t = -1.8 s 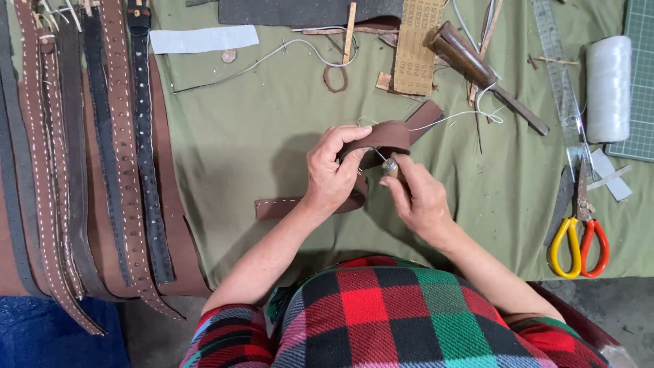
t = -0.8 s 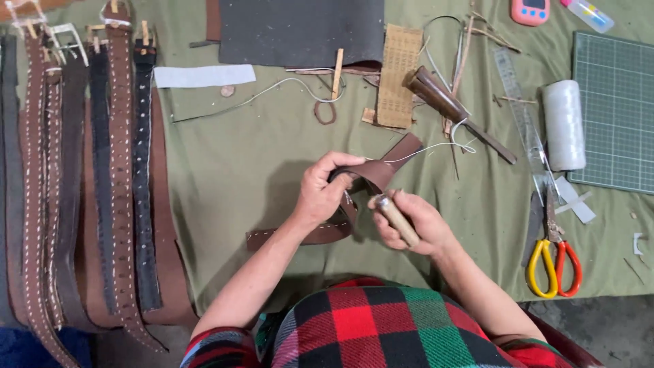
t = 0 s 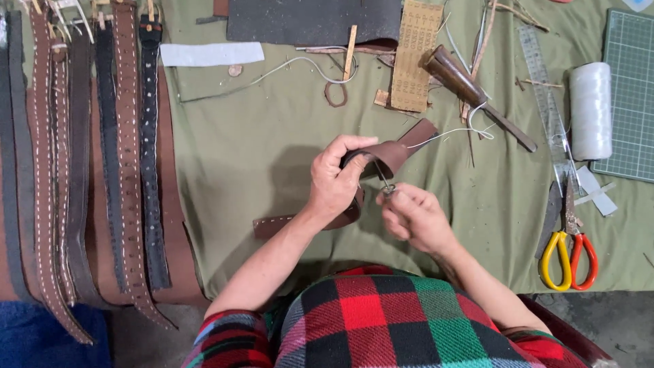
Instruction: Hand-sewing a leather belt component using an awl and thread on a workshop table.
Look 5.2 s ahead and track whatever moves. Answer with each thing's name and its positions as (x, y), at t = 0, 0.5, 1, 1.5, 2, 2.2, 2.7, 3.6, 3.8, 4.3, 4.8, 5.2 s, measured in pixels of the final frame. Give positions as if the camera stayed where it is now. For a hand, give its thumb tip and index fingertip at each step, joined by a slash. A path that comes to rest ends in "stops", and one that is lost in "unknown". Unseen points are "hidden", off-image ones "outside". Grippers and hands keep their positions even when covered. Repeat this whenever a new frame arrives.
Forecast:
brown leather strap: (384, 155) (388, 152) (372, 154) (372, 144) (381, 137) (409, 116) (386, 138) (383, 140) (384, 141) (388, 144) (381, 138) (338, 121)
wooden-handled awl: (390, 192) (398, 189) (391, 202) (388, 187) (386, 195) (420, 153) (401, 166) (400, 178) (405, 181) (390, 175) (389, 180) (404, 199)
white stitching thread: (450, 132) (450, 132) (450, 132) (450, 132) (450, 132) (476, 132) (450, 150) (448, 152) (448, 152) (448, 152) (448, 152) (396, 152)
left hand: (371, 149)/(374, 138) (367, 148)/(369, 138) (356, 156)/(359, 139) (353, 148)/(356, 140) (369, 141)/(371, 124) (383, 128)/(389, 103) (375, 131)/(381, 136) (364, 140)/(369, 136) (366, 141)/(371, 138) (370, 149)/(375, 145) (365, 141)/(366, 137) (327, 122)/(327, 110)
right hand: (399, 191)/(386, 197) (401, 189)/(390, 195) (391, 177)/(381, 206) (393, 188)/(381, 182) (394, 169)/(373, 188) (415, 164)/(432, 126) (407, 166)/(392, 166) (398, 184)/(395, 172) (411, 185)/(395, 176) (385, 187)/(390, 173) (392, 188)/(390, 178) (408, 206)/(396, 188)

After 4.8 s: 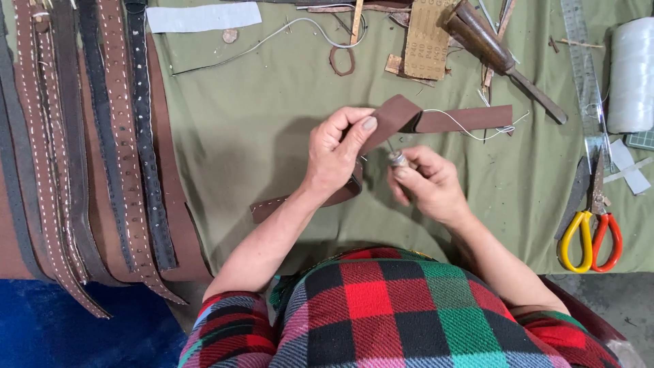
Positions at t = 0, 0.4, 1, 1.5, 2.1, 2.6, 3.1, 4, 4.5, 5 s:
brown leather strap: (390, 117) (342, 97) (378, 118) (381, 115) (409, 133) (406, 122) (409, 122) (402, 136) (408, 124) (440, 134)
wooden-handled awl: (399, 162) (415, 183) (407, 170) (405, 169) (393, 155) hidden hidden hidden hidden hidden
white stitching thread: (464, 129) (407, 132) (410, 135) (410, 135) (352, 87) (354, 97) (358, 94) (354, 98) (355, 102) (386, 129)
left hand: (372, 120)/(374, 115) (330, 99)/(330, 84) (366, 133)/(365, 113) (366, 131)/(367, 114) (383, 142)/(385, 143) (389, 146)/(390, 152) (385, 153)/(391, 154) (385, 154)/(391, 157) (392, 159)/(396, 160) (406, 163)/(411, 164)
right hand: (401, 170)/(400, 159) (419, 190)/(406, 170) (411, 178)/(400, 156) (404, 179)/(396, 154) (384, 160)/(384, 143) (411, 128)/(376, 139) (403, 139)/(391, 153) (400, 146)/(393, 168) (408, 135)/(405, 156) (515, 91)/(463, 94)

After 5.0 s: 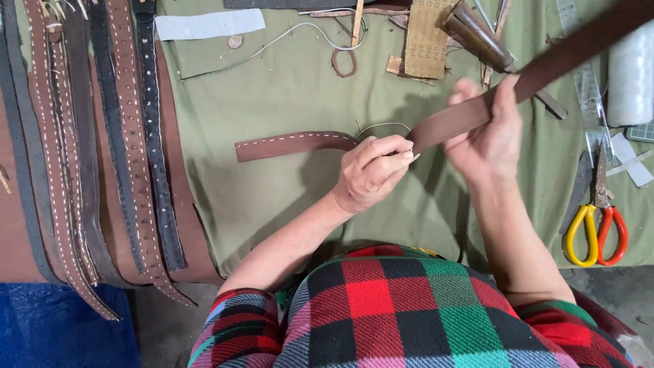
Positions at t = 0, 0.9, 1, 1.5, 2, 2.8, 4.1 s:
brown leather strap: (439, 127) (410, 137) (408, 138) (404, 139) (403, 139) (389, 140) (382, 138)
white stitching thread: (386, 125) (408, 143) (408, 142) (398, 121) (381, 120) (390, 136) (380, 137)
left hand: (407, 155)/(412, 156) (411, 180)/(397, 131) (410, 181)/(394, 139) (409, 165)/(396, 161) (410, 152)/(394, 163) (404, 158)/(406, 140) (396, 161)/(399, 146)
right hand: (511, 83)/(461, 88) (422, 128)/(404, 136) (423, 129)/(402, 135) (417, 134)/(399, 140) (420, 126)/(387, 120) (396, 114)/(372, 119) (394, 116)/(365, 129)

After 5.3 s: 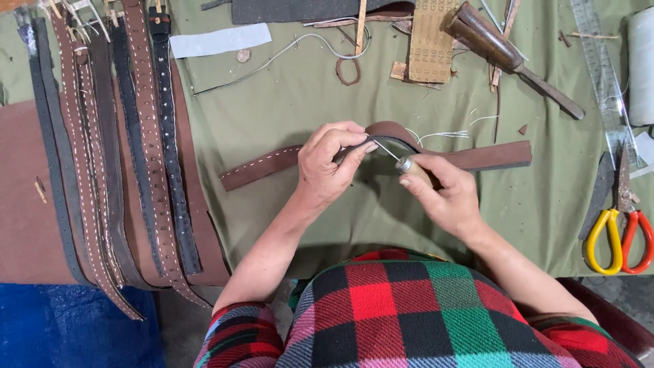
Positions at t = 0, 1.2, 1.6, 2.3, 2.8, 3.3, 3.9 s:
brown leather strap: (382, 132) (383, 129) (386, 129) (400, 131) (386, 145) (378, 151) (367, 137)
wooden-handled awl: (409, 168) (404, 170) (408, 168) (418, 177) (414, 182) (409, 187) (401, 180)
white stitching thread: (421, 138) (421, 138) (421, 138) (385, 132) (380, 131) (396, 133) (410, 134)
left hand: (370, 145)/(365, 139) (369, 147)/(367, 145) (371, 147)/(371, 146) (368, 168)/(374, 144) (357, 163)/(360, 161) (356, 155)/(355, 141) (364, 185)/(344, 153)
right hand: (404, 179)/(408, 164) (407, 174)/(408, 170) (407, 176)/(409, 168) (433, 172)/(417, 180) (422, 183)/(412, 184) (419, 188)/(408, 193) (413, 173)/(399, 187)

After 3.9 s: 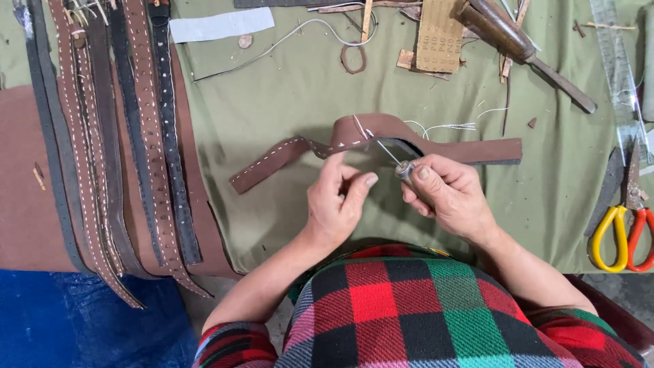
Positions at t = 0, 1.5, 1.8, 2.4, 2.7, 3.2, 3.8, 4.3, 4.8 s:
brown leather strap: (372, 127) (376, 139) (378, 143) (373, 151) (375, 150) (379, 140) (380, 134) (381, 138) (381, 146)
wooden-handled awl: (406, 172) (409, 182) (406, 184) (403, 189) (404, 188) (406, 182) (407, 181) (406, 183) (404, 188)
white stitching thread: (417, 124) (397, 122) (396, 122) (394, 124) (396, 123) stops
left hand: (367, 176)/(348, 143) (350, 140)/(361, 118) (357, 149)/(365, 147) (357, 153)/(351, 156) (359, 147)/(350, 153) (368, 147)/(361, 149) (361, 149)/(363, 149) (360, 146)/(362, 148) (362, 150)/(367, 153)
right hand: (419, 165)/(404, 178) (424, 176)/(411, 189) (420, 183)/(407, 193) (414, 190)/(404, 197) (414, 189)/(405, 196) (418, 182)/(406, 191) (421, 173)/(405, 188) (420, 177)/(406, 191) (416, 184)/(404, 195)

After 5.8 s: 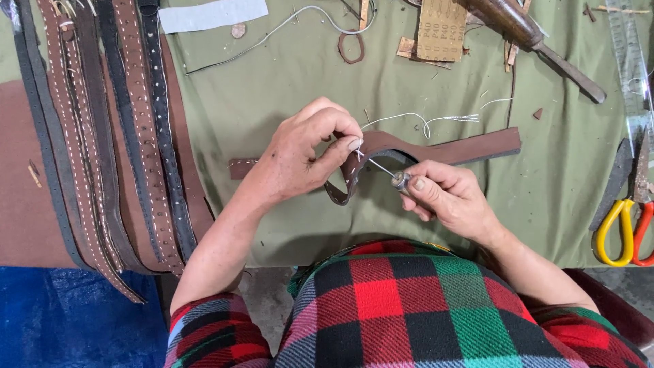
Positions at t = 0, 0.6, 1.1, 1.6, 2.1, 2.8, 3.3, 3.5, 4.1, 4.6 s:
brown leather strap: (376, 142) (374, 128) (375, 122) (376, 124) (386, 130) (390, 141) (393, 137) stops
wooden-handled awl: (402, 182) (403, 172) (404, 167) (402, 168) (401, 170) (406, 180) (413, 190) (409, 192) (410, 184) (415, 193)
left hand: (357, 139)/(358, 145) (354, 147)/(357, 150) (348, 144)/(361, 139) (372, 142)/(359, 137) (364, 142)/(356, 141) (369, 147)/(359, 145) (373, 145)/(363, 143) (375, 143)/(366, 142) (375, 142)/(367, 143) (377, 153)/(364, 139)
right hand: (414, 180)/(401, 192) (416, 168)/(400, 179) (416, 163)/(401, 176) (413, 163)/(400, 177) (408, 175)/(399, 171) (407, 187)/(405, 175) (422, 175)/(399, 186) (419, 183)/(387, 191) (421, 186)/(397, 186) (423, 182)/(398, 187)

